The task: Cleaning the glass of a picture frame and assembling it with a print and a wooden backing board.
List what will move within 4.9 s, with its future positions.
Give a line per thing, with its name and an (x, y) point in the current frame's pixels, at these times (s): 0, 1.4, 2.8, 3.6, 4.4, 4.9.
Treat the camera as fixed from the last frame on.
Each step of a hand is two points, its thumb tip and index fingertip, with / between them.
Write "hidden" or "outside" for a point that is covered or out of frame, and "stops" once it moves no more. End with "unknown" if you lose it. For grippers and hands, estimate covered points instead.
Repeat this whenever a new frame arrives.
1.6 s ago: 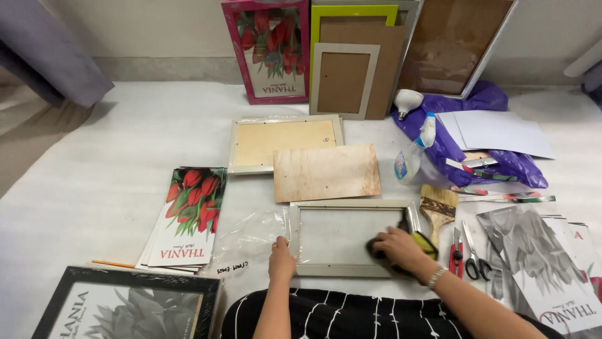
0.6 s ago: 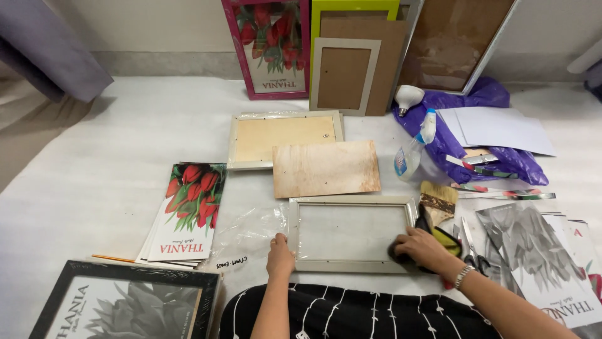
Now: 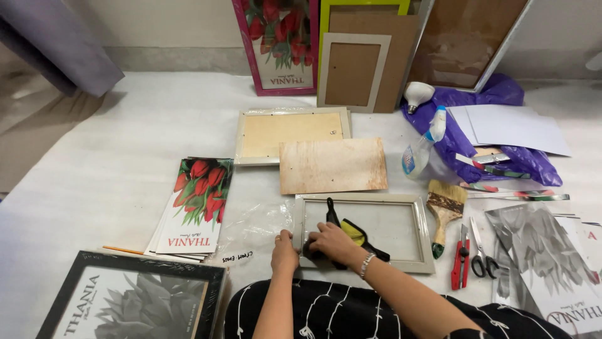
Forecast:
black and yellow cleaning cloth: (342, 241) (331, 240) (313, 218) (311, 220) (312, 223) (324, 221)
left hand: (296, 250)/(290, 239) (329, 238)/(312, 232) (310, 226)/(318, 210) (323, 217)/(323, 198) (319, 221)/(324, 203) (328, 219)/(345, 206)
right hand: (317, 244)/(316, 249) (345, 246)/(340, 228) (398, 261)/(395, 258) (397, 255)/(393, 251) (396, 256)/(392, 255) (392, 255)/(388, 254)

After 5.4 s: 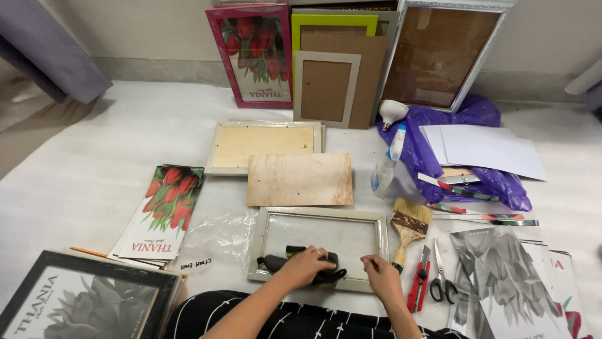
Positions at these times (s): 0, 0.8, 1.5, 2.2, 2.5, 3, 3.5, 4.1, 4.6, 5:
black and yellow cleaning cloth: (305, 266) (316, 261) (330, 257) (336, 259) (343, 238) (344, 237) (339, 271) (336, 256) (324, 229) (310, 263)
left hand: (316, 268)/(332, 267) (328, 263)/(344, 257) (350, 262)/(360, 260) (355, 260)/(365, 251) (365, 231)/(370, 221) (366, 233)/(371, 223) (364, 280)/(370, 281) (350, 257)/(366, 255) (339, 228)/(353, 220) (316, 273)/(336, 260)
right hand: (367, 264)/(363, 261) (372, 262)/(366, 260) (379, 256)/(373, 253) (385, 252)/(378, 249) (387, 253)/(379, 250) (386, 253)/(379, 249) (391, 251)/(382, 248) (389, 252)/(380, 249) (384, 254)/(376, 253) (382, 254)/(374, 253)

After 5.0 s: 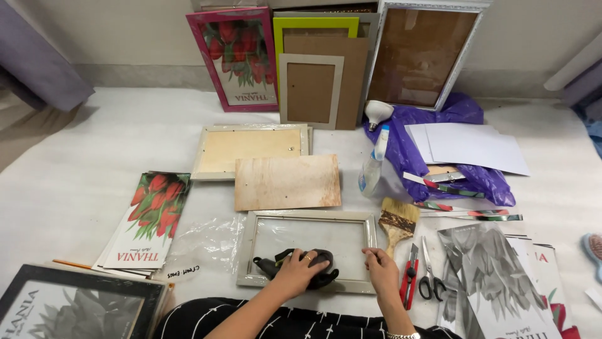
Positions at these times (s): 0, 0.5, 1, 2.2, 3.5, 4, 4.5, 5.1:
black and yellow cleaning cloth: (300, 266) (293, 240) (283, 230) (264, 265) (258, 275) (267, 246) (279, 238) (300, 234)
left hand: (306, 276)/(325, 262) (298, 244)/(320, 236) (289, 232)/(307, 223) (269, 264)/(269, 249) (263, 280)/(260, 265) (271, 249)/(285, 231) (290, 235)/(301, 220) (305, 236)/(320, 220)
right hand: (369, 254)/(362, 254) (367, 256)/(360, 256) (368, 259)/(361, 257) (363, 261)/(356, 262) stops

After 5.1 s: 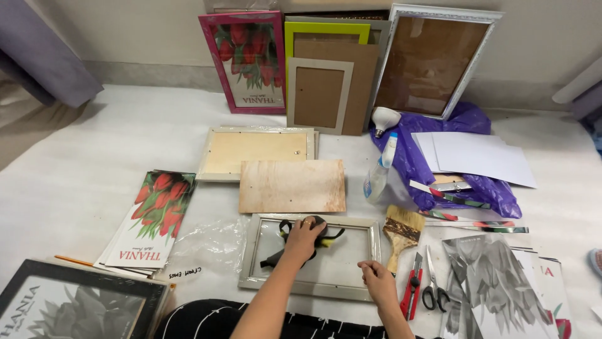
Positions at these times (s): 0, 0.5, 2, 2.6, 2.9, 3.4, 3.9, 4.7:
black and yellow cleaning cloth: (303, 237) (318, 268) (339, 268) (246, 263) (321, 260) (268, 261) (327, 261) (298, 251)
left hand: (308, 239)/(324, 224) (331, 268)/(343, 263) (356, 268)/(355, 269) (271, 266)/(275, 267) (345, 262)/(349, 264) (285, 257)/(293, 257) (345, 253)/(348, 252) (306, 241)/(306, 237)
right hand: (366, 268)/(358, 268) (371, 263)/(364, 261) (379, 260)/(372, 258) stops

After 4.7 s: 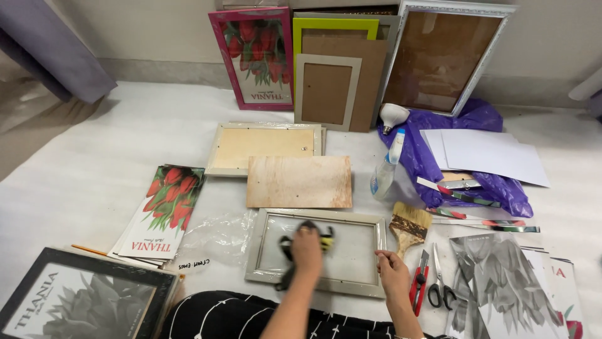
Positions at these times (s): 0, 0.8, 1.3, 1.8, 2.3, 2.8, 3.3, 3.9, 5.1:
black and yellow cleaning cloth: (305, 247) (274, 237) (350, 243) (267, 239) (353, 249) (272, 246) (346, 261) (313, 262) (351, 269)
left hand: (312, 237)/(312, 233) (288, 229)/(277, 221) (363, 245)/(366, 236) (282, 235)/(275, 222) (366, 252)/(368, 240) (281, 240)/(276, 232) (359, 261)/(358, 253) (326, 262)/(324, 257) (374, 266)/(372, 266)

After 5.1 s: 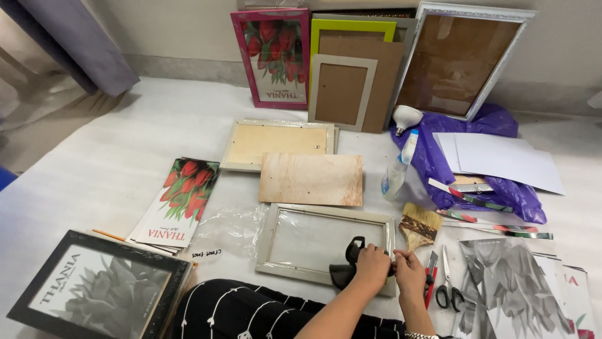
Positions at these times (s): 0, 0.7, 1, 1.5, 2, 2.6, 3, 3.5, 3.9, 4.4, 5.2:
black and yellow cleaning cloth: (359, 265) (269, 248) (350, 258) (280, 250) (302, 255) (287, 250) (338, 251) (279, 241) (344, 246) (285, 231) (349, 244)
left hand: (382, 263)/(381, 263) (293, 248)/(291, 248) (372, 262)/(371, 261) (301, 251)/(301, 254) (324, 256)/(326, 257) (300, 247)/(304, 248) (351, 254)/(355, 248) (291, 228)/(291, 228) (361, 231)/(355, 234) (294, 225)/(295, 221) (357, 246)/(359, 235)

